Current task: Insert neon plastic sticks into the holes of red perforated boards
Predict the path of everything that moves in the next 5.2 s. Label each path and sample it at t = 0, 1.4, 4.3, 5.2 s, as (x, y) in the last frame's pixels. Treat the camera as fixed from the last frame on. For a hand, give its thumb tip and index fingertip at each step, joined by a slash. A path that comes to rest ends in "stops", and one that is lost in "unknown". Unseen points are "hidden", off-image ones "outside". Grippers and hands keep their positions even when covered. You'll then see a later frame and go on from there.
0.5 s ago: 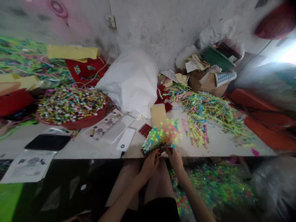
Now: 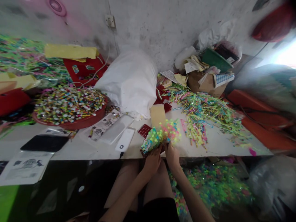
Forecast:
black smartphone: (45, 143) (45, 143) (122, 180) (148, 193)
left hand: (159, 155)/(162, 145) (159, 156)/(163, 146) (127, 191)/(116, 167) (137, 187)/(148, 190)
right hand: (165, 144)/(167, 142) (170, 146)/(168, 147) (140, 171)/(129, 170) (163, 170)/(154, 169)

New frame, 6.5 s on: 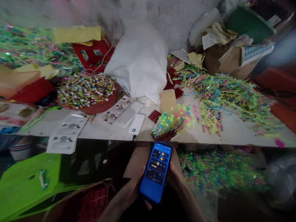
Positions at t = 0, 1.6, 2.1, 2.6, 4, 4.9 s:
black smartphone: (156, 172) hidden (100, 130) stops
neon yellow plastic stick: hidden (206, 115) (198, 141) (184, 136) hidden hidden
right hand: (171, 162)/(157, 155) (199, 120)/(199, 122) (185, 137)/(182, 138) (176, 137)/(173, 136) (192, 128)/(189, 132) (190, 132)/(190, 132)

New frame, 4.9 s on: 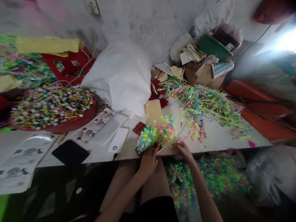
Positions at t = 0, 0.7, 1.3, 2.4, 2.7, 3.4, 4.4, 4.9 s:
right hand: (175, 144)/(176, 143) (170, 147)/(167, 150) (170, 146)/(171, 146) (164, 152)/(161, 152) unknown

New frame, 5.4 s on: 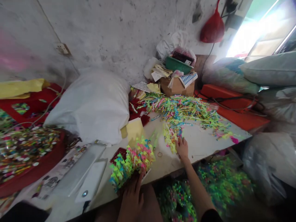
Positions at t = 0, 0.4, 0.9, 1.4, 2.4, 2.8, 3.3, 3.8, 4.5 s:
bunch of neon plastic sticks: (173, 137) (161, 144) (162, 150) (157, 153) (163, 149) stops
neon yellow plastic stick: hidden hidden hidden hidden hidden hidden hidden (161, 161) (158, 183)
left hand: (137, 192)/(141, 176) (140, 191)/(141, 175) (138, 205)/(139, 188) (136, 209)/(138, 190) (137, 196)/(134, 179) (136, 191)/(135, 175) (135, 189)/(136, 174) (134, 189)/(135, 174) (135, 192)/(135, 174)
right hand: (176, 141)/(178, 137) (163, 153)/(165, 149) (168, 148)/(167, 150) (149, 172)/(148, 173) (139, 176)/(139, 177) (137, 173)/(135, 174) (160, 172)/(161, 168) (162, 175)/(161, 174) (147, 198)/(149, 193)

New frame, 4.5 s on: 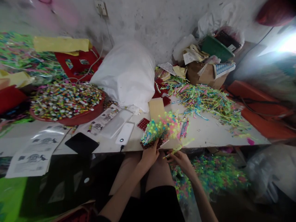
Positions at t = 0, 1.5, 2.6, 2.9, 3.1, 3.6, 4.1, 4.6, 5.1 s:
neon yellow plastic stick: (179, 148) (169, 143) hidden hidden hidden hidden hidden hidden hidden
neon blue plastic stick: hidden hidden (184, 129) (184, 129) (184, 129) (189, 148) (177, 145) (175, 146) hidden
left hand: (156, 150)/(157, 139) (155, 150)/(157, 143) (156, 152)/(159, 141) (155, 153)/(158, 141) (156, 153)/(158, 140) (156, 152)/(158, 140) (158, 154)/(160, 149) (159, 148)/(159, 145) (158, 148)/(159, 144)
right hand: (170, 154)/(169, 153) (163, 144)/(162, 143) (181, 137)/(182, 138) (180, 135)/(180, 137) (181, 137)/(181, 139) (172, 144)/(170, 143) (161, 147)/(161, 150) (164, 146)/(161, 146) (162, 144)/(164, 147)

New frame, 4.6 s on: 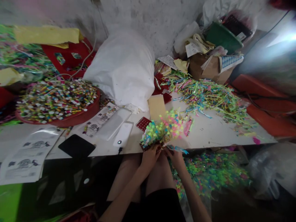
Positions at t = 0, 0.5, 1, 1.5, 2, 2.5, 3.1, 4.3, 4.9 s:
red perforated board with pink and yellow sticks: (165, 134) (165, 135) (165, 134) (165, 135) (165, 136) (167, 136) (192, 157) (221, 125) (221, 125)
red perforated board with green and blue sticks: (150, 139) (150, 139) (149, 139) (149, 141) (150, 141) (149, 138) (145, 138) (161, 132) (160, 134)
left hand: (160, 150)/(160, 146) (159, 150)/(160, 146) (159, 152)/(159, 142) (159, 154)/(162, 145) (157, 155)/(162, 144) (156, 152)/(160, 144) (152, 154)/(153, 145) (163, 151)/(165, 142) (158, 153)/(160, 144)
right hand: (165, 149)/(162, 148) (163, 146)/(165, 148) (160, 143)/(163, 147) (163, 149)/(162, 151) (164, 148)/(163, 145) (161, 144)/(166, 137) (186, 168)/(192, 160) (185, 133)/(188, 137) (168, 139)/(166, 139)

